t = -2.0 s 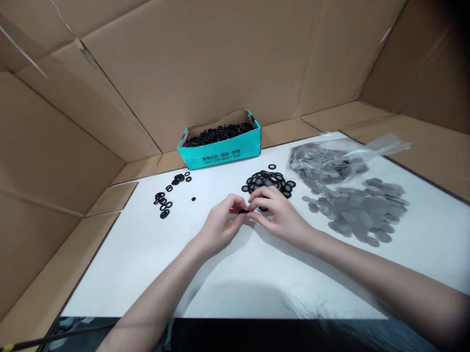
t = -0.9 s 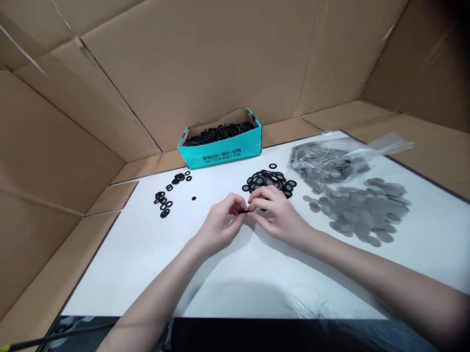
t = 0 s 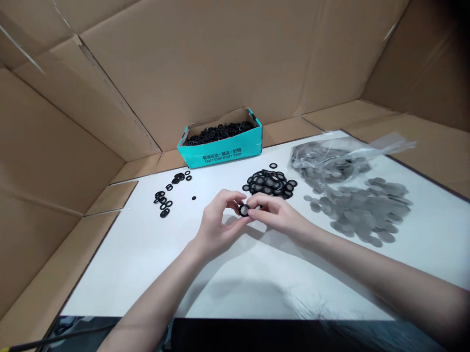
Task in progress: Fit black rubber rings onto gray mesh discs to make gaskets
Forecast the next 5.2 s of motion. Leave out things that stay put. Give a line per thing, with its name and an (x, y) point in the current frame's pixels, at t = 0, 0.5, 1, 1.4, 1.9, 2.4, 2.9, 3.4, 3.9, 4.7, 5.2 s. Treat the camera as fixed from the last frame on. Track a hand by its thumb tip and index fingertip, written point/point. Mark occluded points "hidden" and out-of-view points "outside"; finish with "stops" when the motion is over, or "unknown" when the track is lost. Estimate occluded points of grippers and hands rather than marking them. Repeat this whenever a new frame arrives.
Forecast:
black rubber ring with mesh insert: (245, 210) (247, 212) (248, 211) (252, 205) (266, 189) hidden hidden hidden hidden hidden hidden
black rubber ring: hidden hidden hidden hidden hidden hidden hidden (171, 190) (173, 186) (242, 204) (248, 208)
gray mesh disc: hidden hidden hidden hidden hidden hidden hidden hidden (334, 183) (247, 205) (249, 208)
left hand: (251, 217)/(246, 200) (252, 216)/(253, 206) (254, 217)/(255, 203) (247, 213)/(254, 196) (209, 187)/(210, 174) (182, 189)/(182, 180) (171, 193)/(173, 186) (171, 192)/(172, 183) (178, 187)/(178, 180) (245, 210)/(239, 205) (252, 215)/(246, 207)
right hand: (246, 209)/(247, 215) (245, 211)/(252, 217) (245, 211)/(251, 215) (250, 203)/(251, 206) (265, 187)/(264, 188) (273, 176)/(270, 182) (341, 179)/(334, 180) (333, 190)/(329, 188) (341, 185)/(339, 186) (247, 201)/(255, 209) (250, 204)/(254, 208)

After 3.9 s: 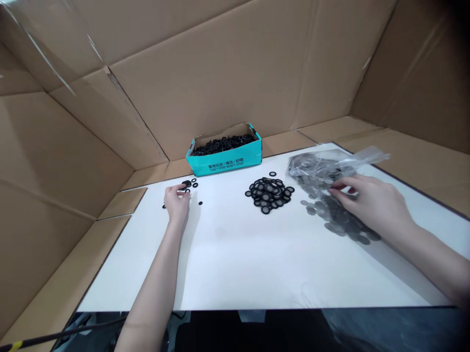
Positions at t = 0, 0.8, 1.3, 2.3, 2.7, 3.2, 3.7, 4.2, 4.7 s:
black rubber ring: (181, 192) (246, 207) (251, 210) stops
gray mesh disc: (328, 189) (250, 207) stops
left hand: (187, 192)/(186, 186) (248, 212)/(243, 207) (255, 216)/(249, 209) (251, 209)/(252, 203) (250, 209)/(252, 201) (248, 210)/(250, 208) (246, 214)/(250, 212) (245, 214)/(249, 213) (247, 210)/(250, 208)
right hand: (333, 191)/(332, 192) (251, 203)/(257, 210) (253, 206)/(257, 210) (253, 210)/(255, 215) (253, 211)/(254, 214) (255, 209)/(259, 215) (255, 211)/(260, 216) (256, 213)/(260, 217) (254, 210)/(255, 213)

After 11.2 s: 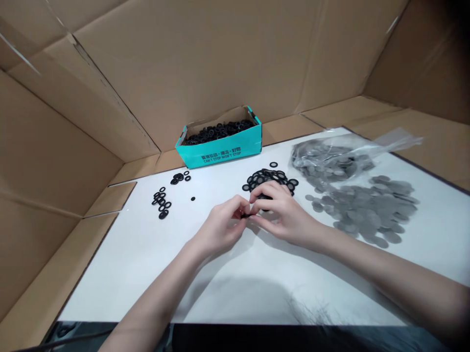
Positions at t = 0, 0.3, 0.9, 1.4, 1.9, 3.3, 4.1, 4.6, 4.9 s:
black rubber ring: (247, 215) (246, 213) (247, 212) (249, 213) hidden (269, 186) hidden hidden hidden
gray mesh disc: (247, 215) (246, 213) (247, 212) (249, 213) hidden (269, 186) hidden hidden hidden
black rubber ring: hidden hidden hidden hidden hidden hidden (175, 184) (189, 186) (192, 186)
left hand: (244, 220)/(247, 218) (246, 219)/(246, 215) (249, 218)/(248, 209) (253, 220)/(255, 207) (253, 221)/(262, 214) (165, 195)/(166, 188) (178, 187)/(179, 180) (190, 188)/(194, 182) (194, 189)/(198, 184)
right hand: (251, 214)/(253, 219) (251, 212)/(252, 216) (250, 208)/(254, 215) (248, 212)/(248, 213) (248, 216)/(253, 220) (271, 187)/(267, 183) (275, 175)/(272, 180) (339, 167)/(346, 178) (351, 195)/(352, 193)

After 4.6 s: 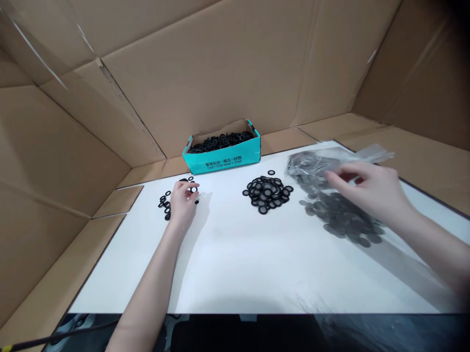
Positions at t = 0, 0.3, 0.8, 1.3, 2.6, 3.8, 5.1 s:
black rubber ring: (194, 190) (197, 190) (199, 191) (203, 190) (247, 216) (248, 214) (249, 211)
gray mesh disc: hidden hidden (336, 197) (337, 188) (248, 212) stops
left hand: (196, 192)/(199, 186) (199, 192)/(203, 188) (201, 193)/(205, 189) (205, 193)/(208, 188) (247, 216)/(249, 202) (243, 215)/(247, 209) (248, 211)/(244, 204)
right hand: (327, 176)/(334, 185) (340, 201)/(342, 199) (332, 197)/(340, 199) (334, 186)/(347, 196) (248, 211)/(253, 221) (250, 216)/(257, 221) (253, 212)/(255, 218)

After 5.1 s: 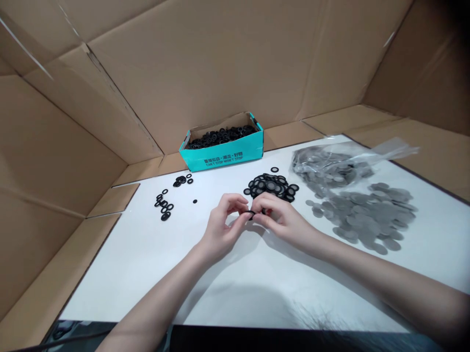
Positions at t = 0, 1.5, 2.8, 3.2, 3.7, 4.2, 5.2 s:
left hand: (250, 213)/(245, 206) (245, 215)/(243, 214) (246, 217)/(250, 214) (248, 215)/(248, 212) (247, 221)/(251, 216) (248, 218)/(249, 214) (250, 220)/(249, 218)

